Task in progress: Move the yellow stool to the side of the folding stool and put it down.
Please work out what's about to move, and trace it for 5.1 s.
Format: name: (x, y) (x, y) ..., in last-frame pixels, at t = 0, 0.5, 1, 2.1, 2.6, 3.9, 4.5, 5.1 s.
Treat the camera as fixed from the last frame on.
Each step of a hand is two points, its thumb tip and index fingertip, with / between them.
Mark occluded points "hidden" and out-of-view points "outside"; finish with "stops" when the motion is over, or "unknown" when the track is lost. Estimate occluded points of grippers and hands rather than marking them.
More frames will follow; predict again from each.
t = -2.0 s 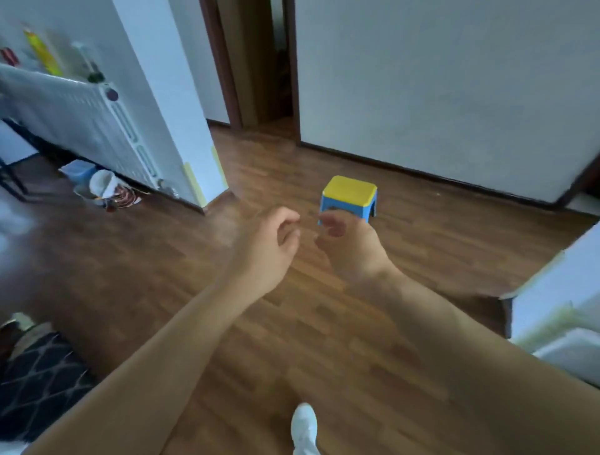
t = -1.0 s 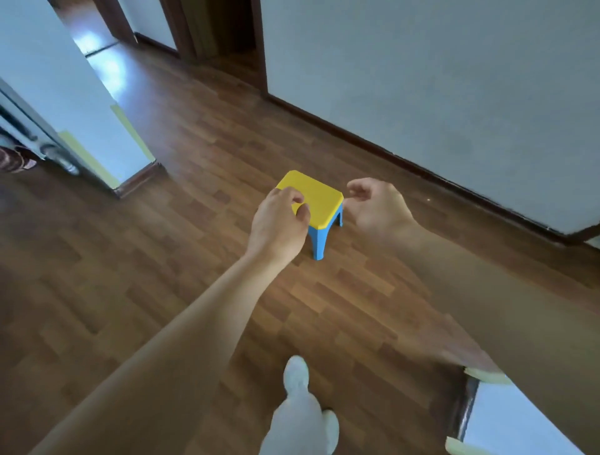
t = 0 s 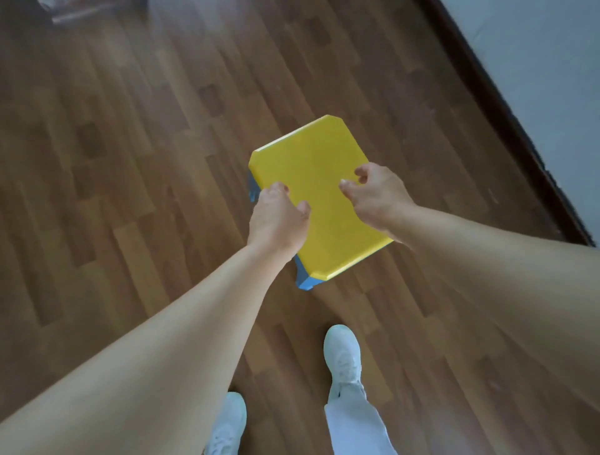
yellow stool with blue legs: (322, 195) (325, 196) (301, 191) hidden hidden hidden hidden outside
left hand: (302, 196)/(285, 186) (315, 201)/(262, 205) (283, 184)/(229, 180) unknown
right hand: (342, 177)/(356, 168) (355, 183)/(368, 184) (326, 167)/(348, 177) unknown

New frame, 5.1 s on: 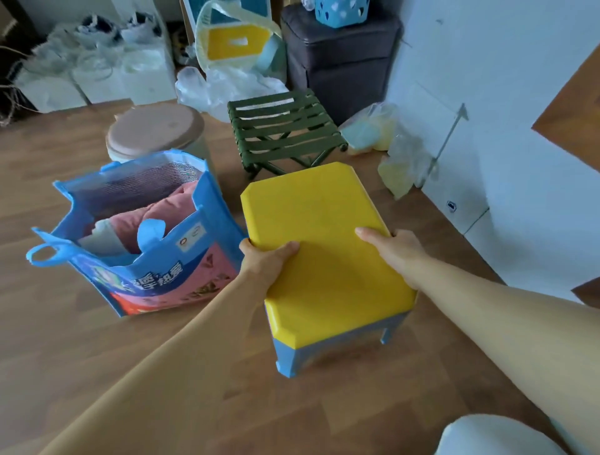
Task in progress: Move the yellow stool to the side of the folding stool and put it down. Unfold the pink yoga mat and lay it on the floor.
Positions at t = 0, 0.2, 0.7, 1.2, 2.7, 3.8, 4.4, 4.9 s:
yellow stool with blue legs: (325, 249) (323, 243) (321, 214) (317, 209) (317, 209) hidden hidden hidden
left hand: (296, 237)/(254, 237) (298, 238)/(264, 235) (297, 209)/(271, 212) (291, 207)/(270, 195) unknown
right hand: (354, 224)/(377, 238) (351, 220)/(373, 231) (351, 192)/(358, 192) (314, 205)/(314, 193) unknown

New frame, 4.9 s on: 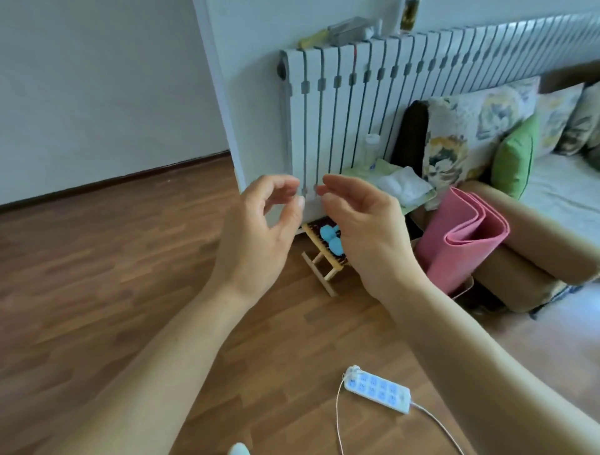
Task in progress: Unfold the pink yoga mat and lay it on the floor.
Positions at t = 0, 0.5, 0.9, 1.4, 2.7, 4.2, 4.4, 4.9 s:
pink yoga mat: (459, 242) (459, 242) (459, 242) (453, 236) (457, 255) (251, 198) (197, 185) (108, 176)
left hand: (301, 196)/(301, 182) (335, 133)/(340, 128) (420, 147)/(426, 144) (464, 182)/(472, 180) (481, 191)/(478, 191) (204, 120)/(194, 115) (142, 116)/(134, 114) (51, 123)/(39, 125)
right hand: (329, 192)/(321, 173) (359, 145)/(362, 136) (445, 156)/(451, 153) (469, 190)/(485, 199) (496, 212)/(501, 213) (227, 104)/(231, 109) (170, 102)/(172, 109) (76, 105)/(72, 109)

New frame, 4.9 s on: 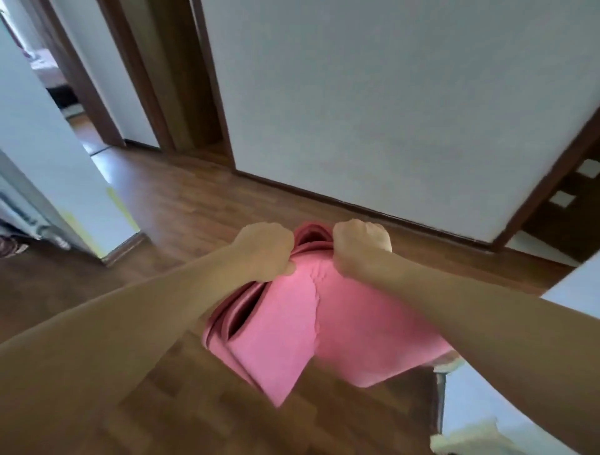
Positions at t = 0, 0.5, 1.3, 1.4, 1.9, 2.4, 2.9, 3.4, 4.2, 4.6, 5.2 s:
pink yoga mat: (317, 305) (261, 235) (190, 175) (186, 177) (205, 225) (225, 262) (221, 282) (219, 285) (223, 281) (228, 273) (244, 258)
left hand: (295, 262)/(280, 251) (236, 214)/(225, 217) (165, 166)/(161, 172) (161, 172)/(159, 178) (198, 237)/(196, 236) (227, 260)/(224, 263) (202, 277)/(193, 280) (207, 302)/(191, 308) (196, 310)/(193, 322) (204, 280)/(207, 279) (231, 251)/(231, 252)
right hand: (350, 244)/(340, 239) (271, 191)/(263, 193) (189, 147)/(183, 152) (185, 153)/(178, 156) (220, 224)/(216, 222) (231, 255)/(228, 256) (212, 275)/(209, 268) (221, 306)/(213, 292) (215, 305)/(206, 293) (214, 289)/(204, 277) (249, 240)/(242, 238)

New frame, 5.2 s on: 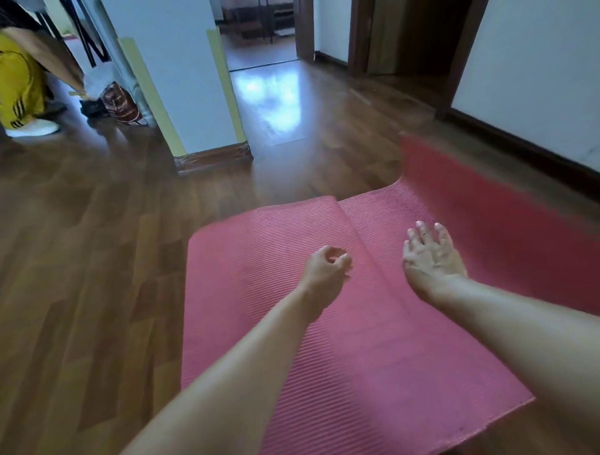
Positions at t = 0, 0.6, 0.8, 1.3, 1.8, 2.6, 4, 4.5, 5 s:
pink yoga mat: (375, 300) (381, 297) (381, 297) (375, 273) (364, 249) (363, 253) (288, 261) (230, 291) (198, 307)
left hand: (346, 255)/(348, 255) (355, 293)/(345, 281) (345, 325)/(333, 303) (352, 350)/(360, 305) (347, 297)/(354, 269) (358, 311)/(346, 282) (227, 276)/(238, 260) unknown
right hand: (424, 251)/(404, 231) (385, 308)/(376, 270) (368, 326)/(358, 288) (373, 324)/(367, 289) (391, 311)/(391, 281) (395, 314)/(412, 286) (237, 252)/(242, 258) (124, 316)/(139, 307) (19, 409)/(58, 361)

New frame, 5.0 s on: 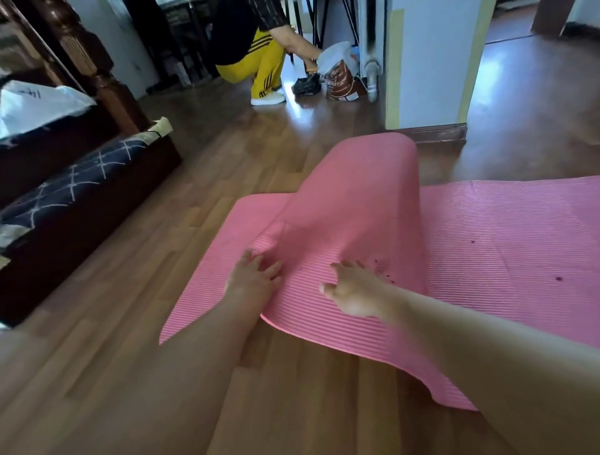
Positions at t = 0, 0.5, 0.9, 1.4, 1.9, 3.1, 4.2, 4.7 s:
pink yoga mat: (403, 267) (394, 267) (411, 279) stops
left hand: (273, 284)/(284, 269) (241, 313)/(257, 289) (280, 317)/(301, 283) (378, 326)/(376, 294) (405, 319)/(395, 281) (420, 286)/(414, 262) outside unknown
right hand: (319, 281)/(332, 261) (278, 308)/(289, 280) (320, 317)/(332, 286) (399, 331)/(410, 300) (418, 326)/(429, 297) (446, 292)/(454, 268) outside unknown

